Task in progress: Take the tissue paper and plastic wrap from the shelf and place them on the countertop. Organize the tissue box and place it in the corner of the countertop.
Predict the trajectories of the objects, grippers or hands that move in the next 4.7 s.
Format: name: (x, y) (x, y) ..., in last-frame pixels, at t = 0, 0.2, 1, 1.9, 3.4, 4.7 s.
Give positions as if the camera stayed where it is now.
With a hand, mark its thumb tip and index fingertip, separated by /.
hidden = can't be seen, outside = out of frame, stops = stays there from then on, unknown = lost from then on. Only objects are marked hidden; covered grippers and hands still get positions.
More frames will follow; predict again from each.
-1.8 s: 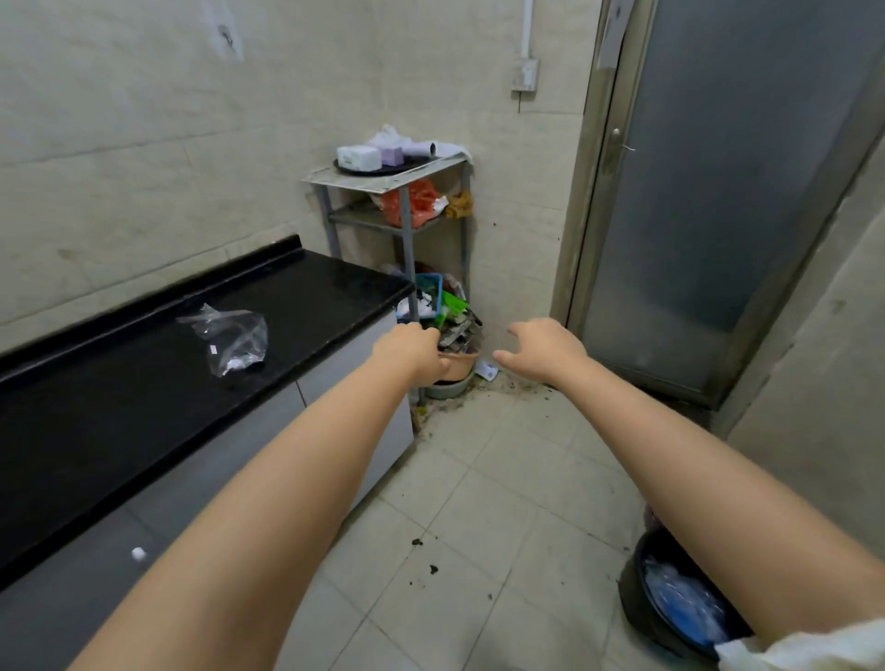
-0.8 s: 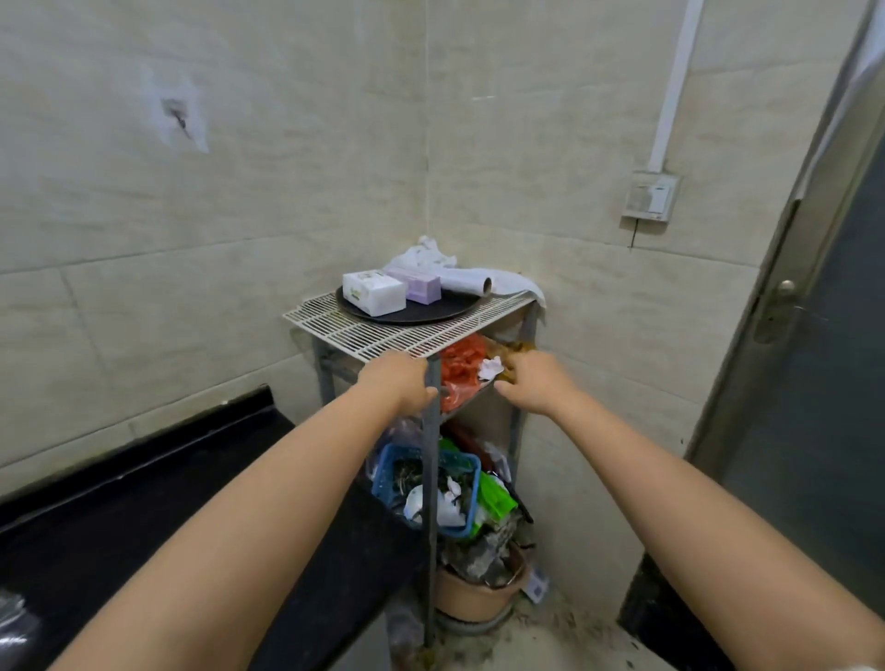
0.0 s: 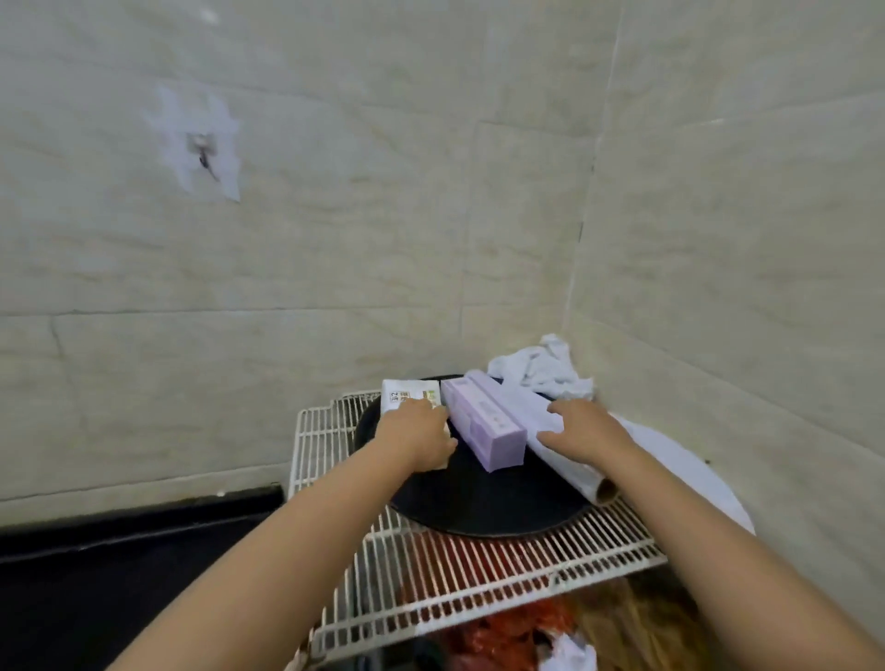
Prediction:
full white tissue pack: (411, 408) (418, 422) (416, 424) outside outside outside
thick plastic wrap roll: (542, 433) (544, 437) (544, 426) (91, 510) outside outside
white printed paper sleeve: (546, 430) (544, 435) (544, 426) (88, 512) outside outside
left hand: (451, 435)/(436, 420) (445, 421)/(416, 399) (433, 432)/(409, 392) outside outside outside/(489, 662)
right hand: (534, 433)/(546, 407) (520, 456)/(536, 405) (541, 443)/(558, 429) (72, 559)/(117, 511) outside outside

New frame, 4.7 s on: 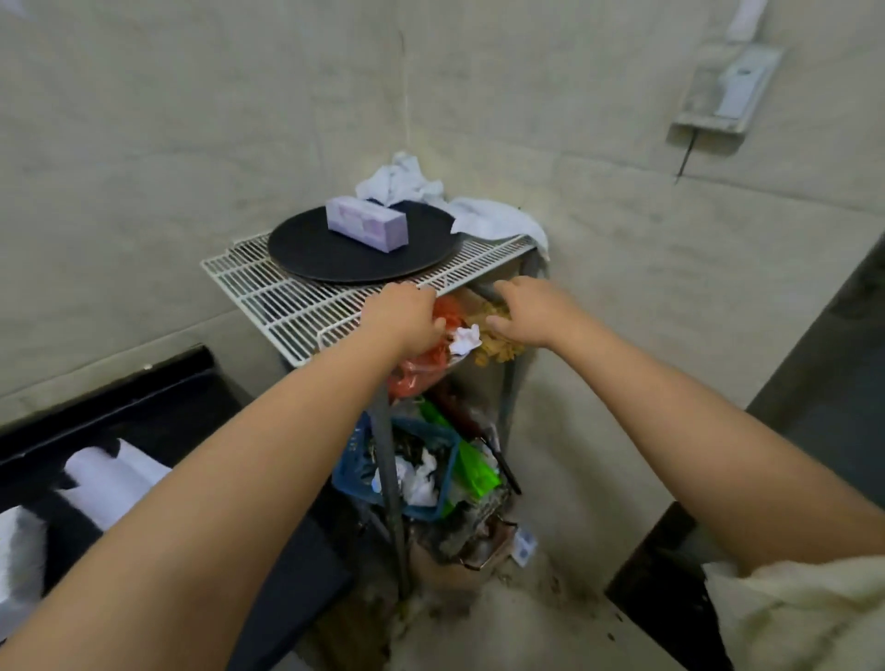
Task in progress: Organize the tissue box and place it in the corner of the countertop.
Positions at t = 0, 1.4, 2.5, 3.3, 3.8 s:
full white tissue pack: (17, 567) (17, 567) (17, 567) outside outside
purple cardboard box: (366, 223) (251, 236) outside outside outside
left hand: (444, 318)/(422, 301) (227, 327)/(184, 331) outside outside outside
right hand: (483, 319)/(497, 297) (269, 248)/(253, 223) outside outside outside

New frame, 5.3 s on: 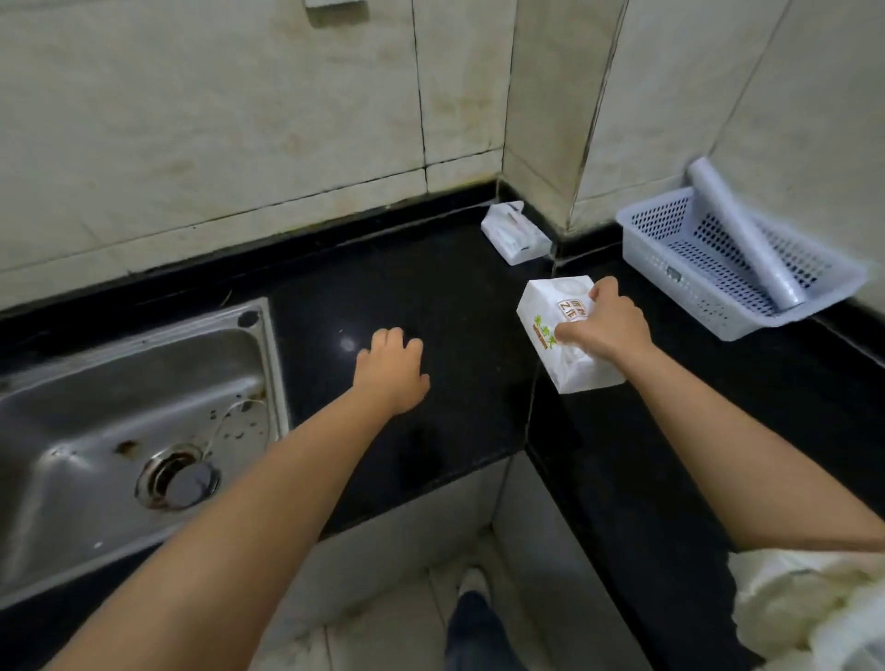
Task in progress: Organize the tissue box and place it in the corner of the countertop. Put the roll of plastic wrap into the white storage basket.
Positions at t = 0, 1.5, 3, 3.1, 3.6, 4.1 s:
full white tissue pack: (570, 332) (512, 236) (522, 233) stops
crumpled white tissue pack: (514, 232) (453, 229) (476, 249) stops
left hand: (427, 372)/(413, 343) (439, 254)/(442, 256) (588, 319)/(596, 275) (657, 383)/(673, 335) unknown
right hand: (550, 332)/(588, 301) (503, 242)/(526, 212) (661, 313)/(705, 286) (750, 402)/(811, 374) unknown

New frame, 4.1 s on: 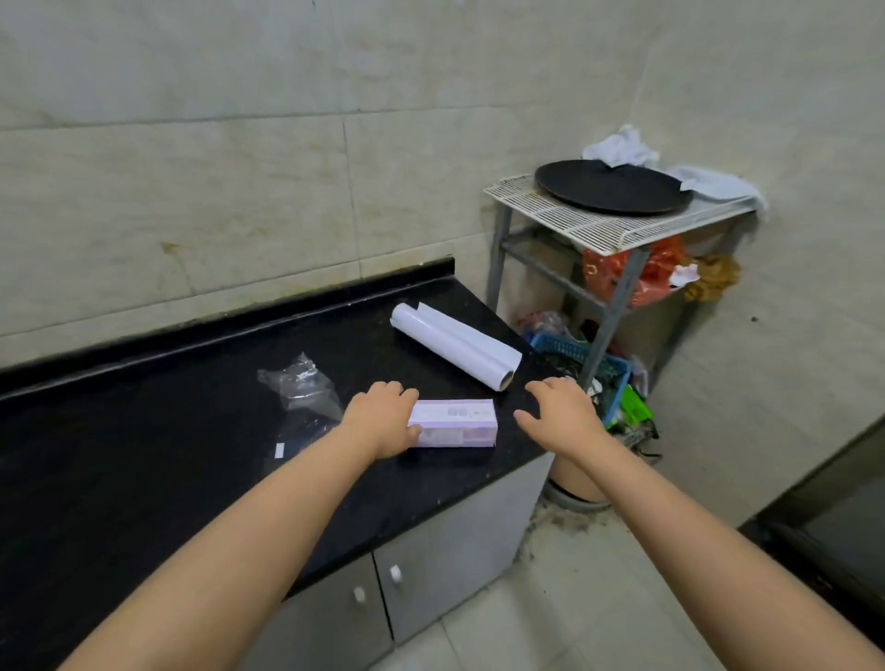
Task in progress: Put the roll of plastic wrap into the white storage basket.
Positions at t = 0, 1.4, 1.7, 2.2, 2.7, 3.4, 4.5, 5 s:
thick plastic wrap roll: (452, 347) (441, 339) (318, 354) outside outside outside outside outside
white printed paper sleeve: (465, 340) (442, 333) (320, 349) outside outside outside outside outside
left hand: (419, 423)/(411, 392) (385, 353)/(365, 342) (293, 398)/(258, 383) outside outside outside outside outside
right hand: (516, 409)/(526, 386) (445, 354)/(454, 343) (345, 374)/(345, 350) outside/(13, 624) outside outside outside outside

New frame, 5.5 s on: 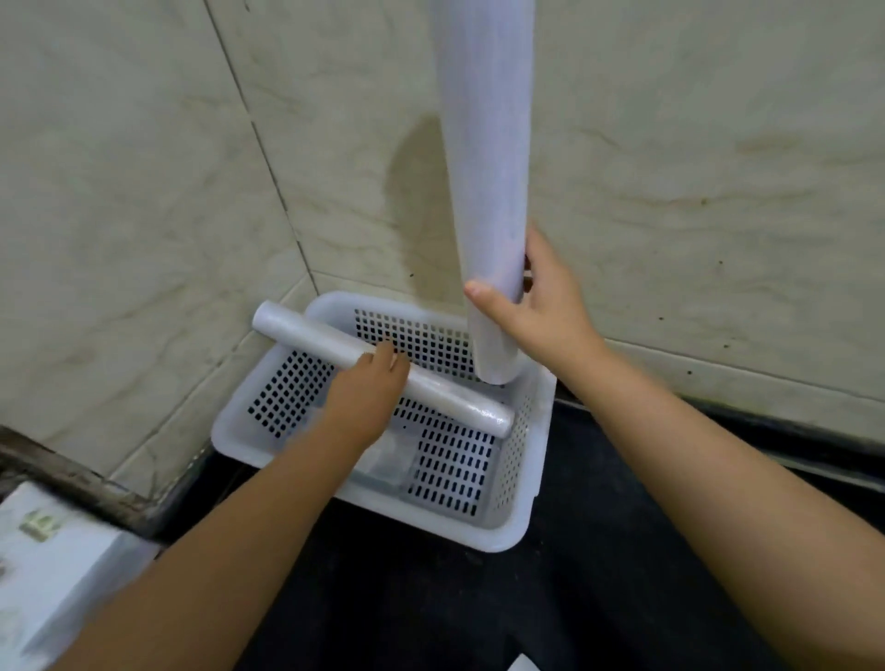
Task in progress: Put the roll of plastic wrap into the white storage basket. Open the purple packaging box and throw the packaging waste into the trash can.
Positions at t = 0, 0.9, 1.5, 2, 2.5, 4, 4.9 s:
thick plastic wrap roll: (488, 180) (388, 337) (404, 351) stops
thin plastic wrap roll: (383, 369) (385, 371) (384, 391) stops
left hand: (381, 386)/(399, 350) (383, 400)/(389, 366) (484, 582)/(483, 533) outside unknown
right hand: (459, 280)/(483, 229) (438, 364)/(425, 329) (607, 533)/(586, 489) unknown

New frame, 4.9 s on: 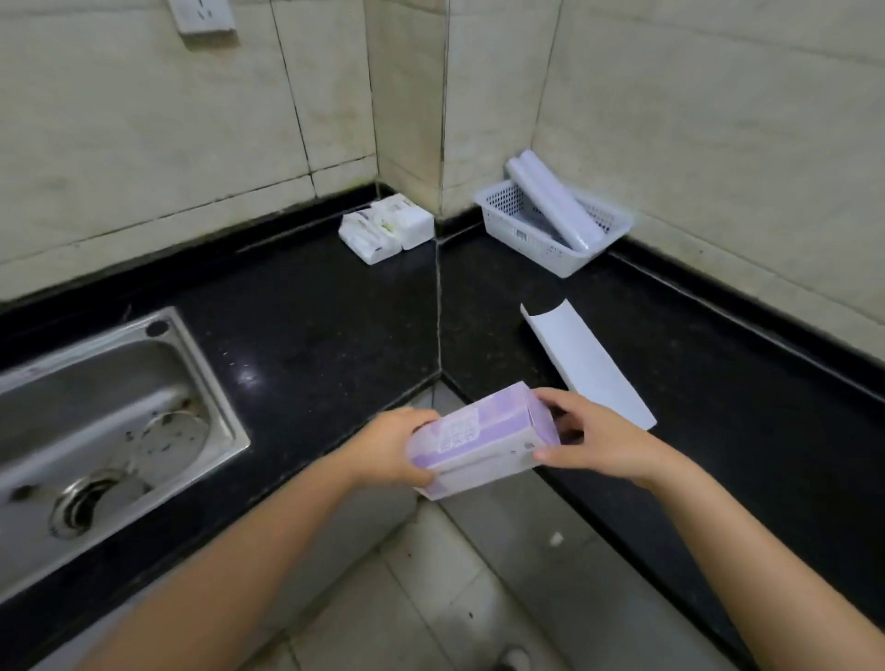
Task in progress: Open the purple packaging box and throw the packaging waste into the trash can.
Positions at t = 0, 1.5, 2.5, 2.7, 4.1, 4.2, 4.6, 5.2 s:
purple cardboard box: (481, 441) (467, 329) (463, 335) (465, 329) (445, 343) (444, 337) (442, 313) (438, 302)
bundle of clear zip bags: hidden hidden hidden hidden hidden (485, 347) (531, 312) (532, 247)
left hand: (440, 479)/(448, 427) (429, 345)/(432, 326) (428, 354)/(436, 331) (431, 353)/(431, 330) (419, 354)/(432, 324) (419, 345)/(429, 320) (409, 318)/(422, 294) (478, 265)/(501, 219)
right hand: (524, 449)/(514, 397) (502, 323)/(496, 332) (505, 335)/(496, 335) (497, 329)/(505, 302) (471, 346)/(472, 352) (478, 341)/(481, 343) (556, 318)/(555, 322) (556, 251)/(552, 248)

